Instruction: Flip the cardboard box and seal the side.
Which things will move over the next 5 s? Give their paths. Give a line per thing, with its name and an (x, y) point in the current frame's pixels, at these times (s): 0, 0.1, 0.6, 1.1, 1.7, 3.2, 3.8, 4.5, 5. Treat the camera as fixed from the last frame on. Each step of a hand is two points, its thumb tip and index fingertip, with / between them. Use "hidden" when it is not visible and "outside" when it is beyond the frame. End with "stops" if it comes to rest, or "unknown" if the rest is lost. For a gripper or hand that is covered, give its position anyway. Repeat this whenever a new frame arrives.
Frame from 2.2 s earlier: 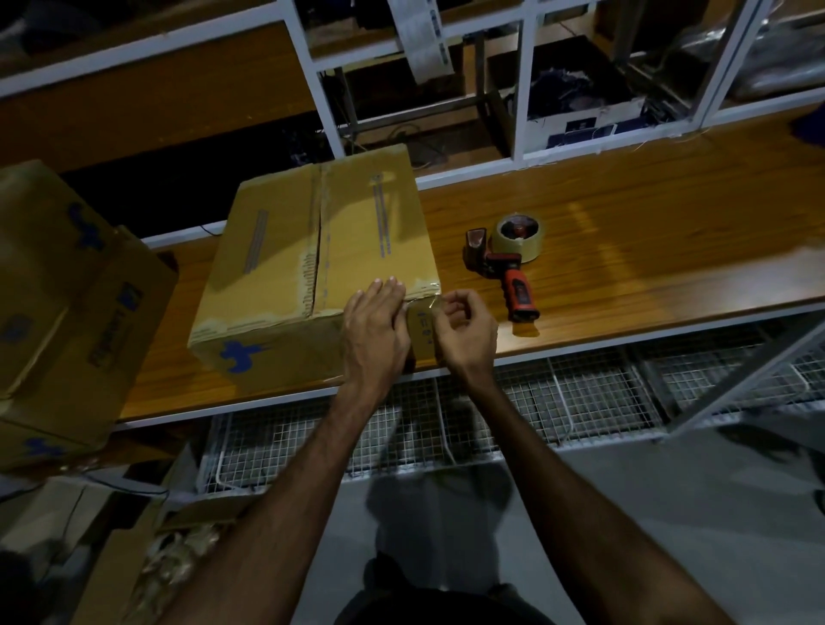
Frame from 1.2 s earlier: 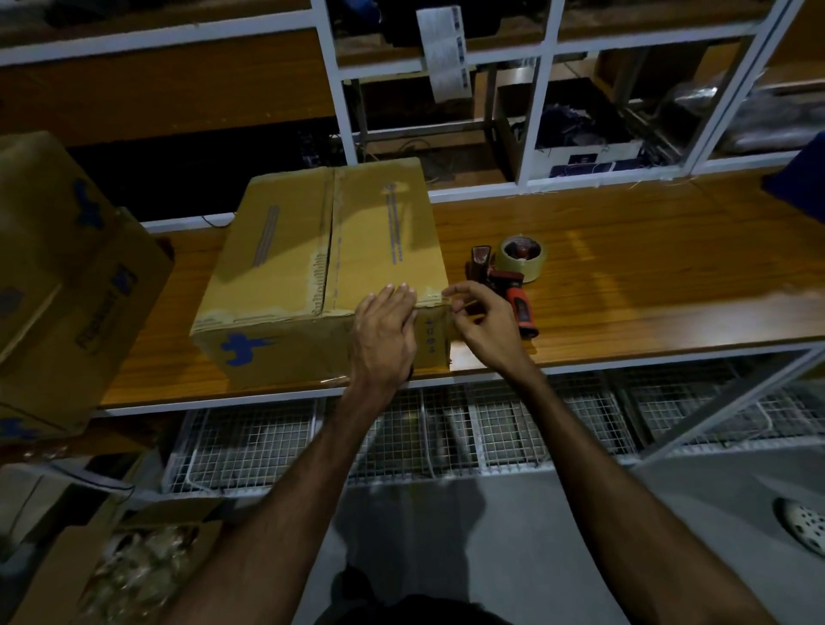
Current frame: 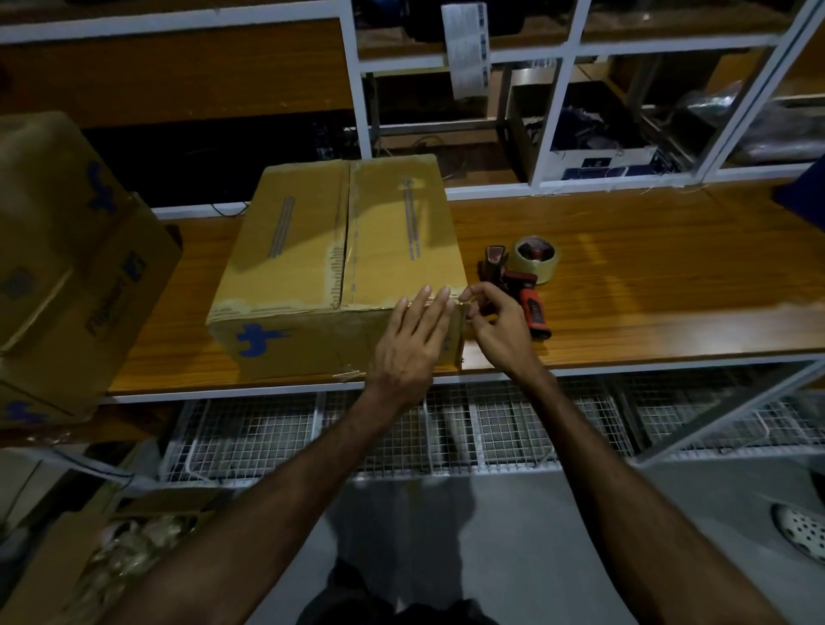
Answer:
left hand: (428, 345)/(444, 296) (432, 353)/(454, 312) (396, 369)/(415, 359) (200, 347)/(198, 308) (221, 331)/(220, 309) (225, 325)/(218, 323) (216, 325)/(221, 322) (216, 347)/(214, 314) (366, 318)/(346, 284)
right hand: (474, 306)/(463, 300) (473, 305)/(463, 300) (477, 307)/(462, 299) (321, 298)/(302, 293) (264, 307)/(263, 303) (378, 313)/(380, 307) (461, 308)/(470, 302) (464, 337)/(466, 329) (438, 290)/(439, 280)

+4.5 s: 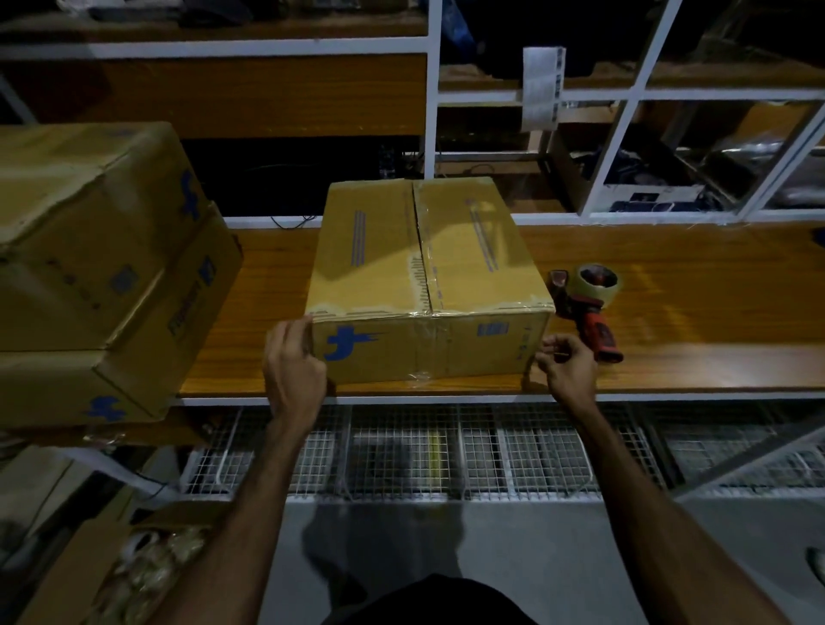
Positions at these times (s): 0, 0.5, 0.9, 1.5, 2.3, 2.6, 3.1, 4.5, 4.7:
brown cardboard box with blue logo: (424, 276) (424, 276) (424, 276) (349, 288) (371, 281) (359, 285) (372, 285) (413, 269) (413, 269)
left hand: (306, 352)/(307, 320) (454, 332)/(435, 297) (423, 326)/(430, 304) (288, 355)/(296, 323) (269, 336)/(279, 309) (361, 332)/(354, 310) (351, 362)/(344, 336) (440, 319)/(430, 296) (445, 319)/(435, 299)
right hand: (540, 357)/(544, 349) (527, 308)/(525, 299) (527, 311)/(523, 312) (459, 255)/(463, 244) (477, 291)/(495, 286) (384, 363)/(391, 356) (479, 255)/(490, 267) unknown

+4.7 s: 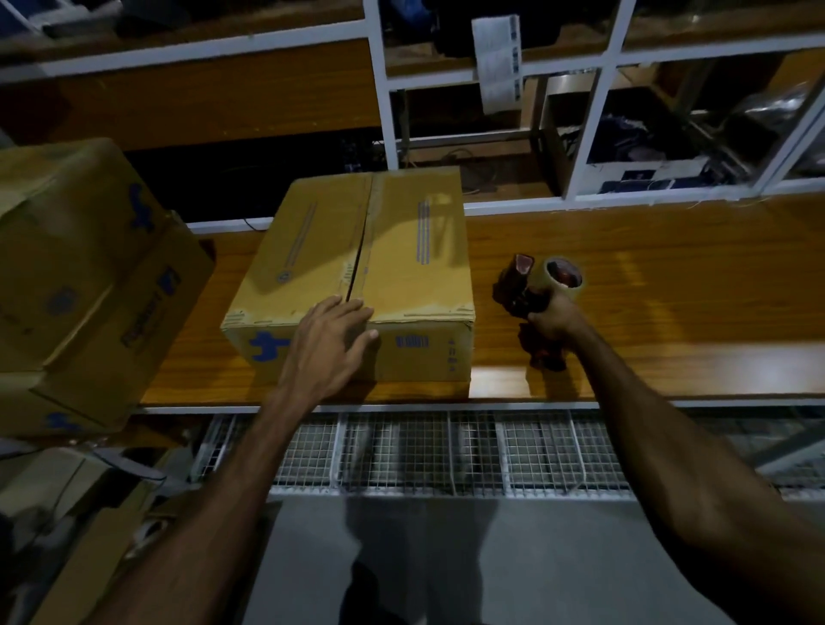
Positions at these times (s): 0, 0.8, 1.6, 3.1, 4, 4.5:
red tape dispenser with tape roll: (541, 289) (468, 241) (338, 227) (290, 243) (291, 269) (294, 269)
left hand: (371, 331)/(365, 309) (396, 242)/(414, 287) (254, 295)/(268, 302) (199, 331)/(198, 334) (248, 372)/(244, 370) (241, 333)/(238, 315)
right hand: (531, 320)/(534, 298) (455, 307)/(461, 261) (344, 300)/(331, 255) (312, 286)/(291, 258) (297, 305)/(303, 282) (300, 305)/(309, 283)

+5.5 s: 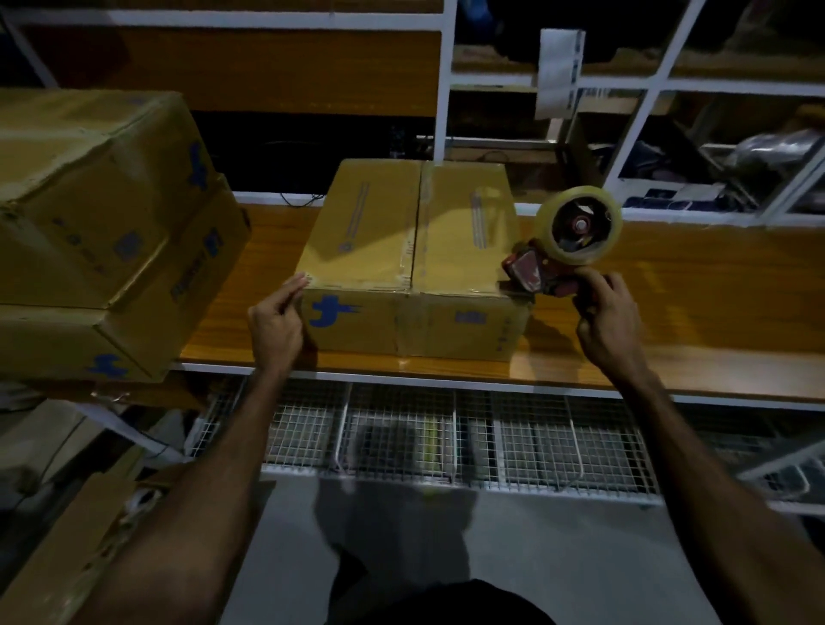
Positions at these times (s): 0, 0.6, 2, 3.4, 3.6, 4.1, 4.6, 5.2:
red tape dispenser with tape roll: (563, 253) (562, 257) (588, 301) (596, 312) stops
left hand: (298, 302)/(304, 280) (486, 305)/(478, 278) (478, 300)/(477, 282) (472, 309)/(478, 280) (472, 310)/(478, 279) (477, 313)/(480, 281) stops
right hand: (587, 306)/(573, 273) (575, 308)/(571, 276) (629, 338)/(609, 307) (564, 316)/(562, 291) (548, 315)/(545, 302) (541, 321)/(546, 325) (522, 333)/(524, 334) (522, 318)/(535, 311)

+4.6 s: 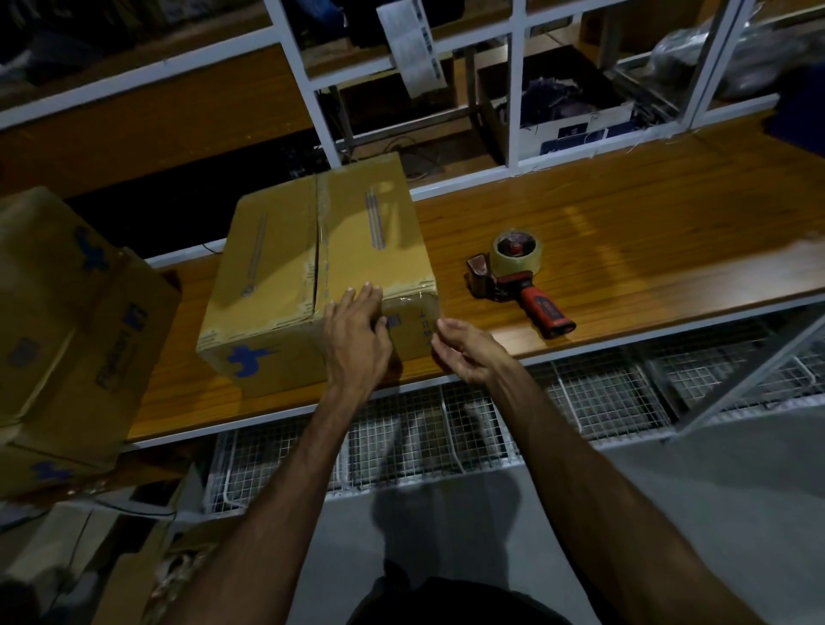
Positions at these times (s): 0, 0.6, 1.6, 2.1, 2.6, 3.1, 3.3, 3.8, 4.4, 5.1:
left hand: (379, 319)/(373, 286) (380, 320)/(373, 287) (381, 324)/(373, 287) (300, 330)/(319, 293) (178, 366)/(181, 331) (204, 363)/(203, 338) (209, 362)/(209, 339) (206, 356)/(213, 346) (212, 347)/(205, 347) (207, 347)/(199, 349)
right hand: (437, 324)/(442, 323) (429, 310)/(442, 298) (428, 298)/(435, 291) (448, 312)/(434, 287) (280, 313)/(269, 313) (252, 316)/(248, 320) (256, 319)/(252, 321) (249, 320)/(255, 321) (249, 348)/(260, 318) (347, 311)/(364, 304)

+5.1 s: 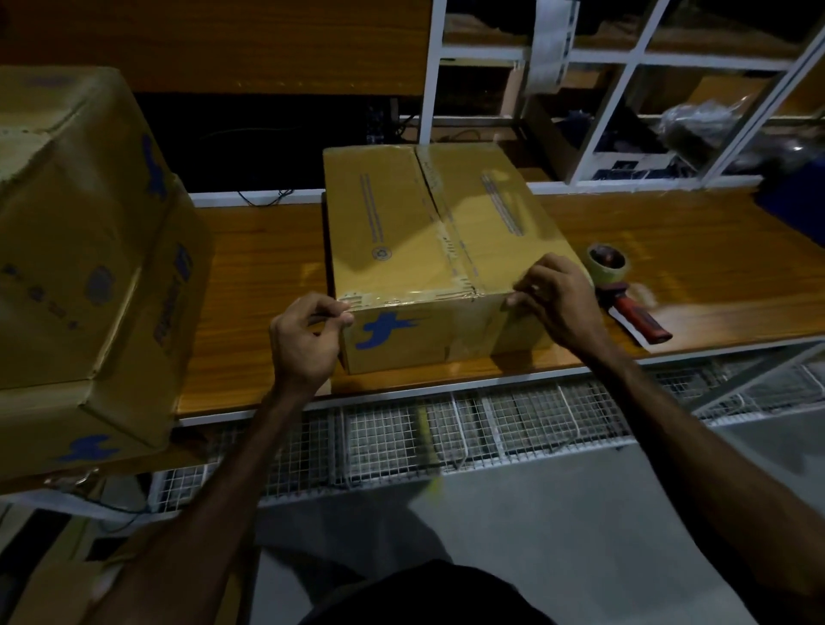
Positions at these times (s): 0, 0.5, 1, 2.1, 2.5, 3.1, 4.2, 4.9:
brown cardboard box with blue logo: (446, 251) (446, 251) (446, 251) (446, 251) (446, 251) (446, 251) (426, 310) (453, 282)
left hand: (343, 311)/(338, 311) (338, 315)/(342, 313) (385, 309)/(382, 293) (460, 191)/(422, 172) (468, 180)/(425, 162) (547, 305)/(489, 269) (358, 160)/(345, 181) (354, 334)/(325, 301)
right hand: (509, 294)/(520, 289) (580, 283)/(578, 279) (589, 283)/(587, 275) (511, 270)/(509, 278) (516, 258)/(513, 274) (560, 272)/(561, 257) (454, 160)/(454, 177) (574, 306)/(570, 277)

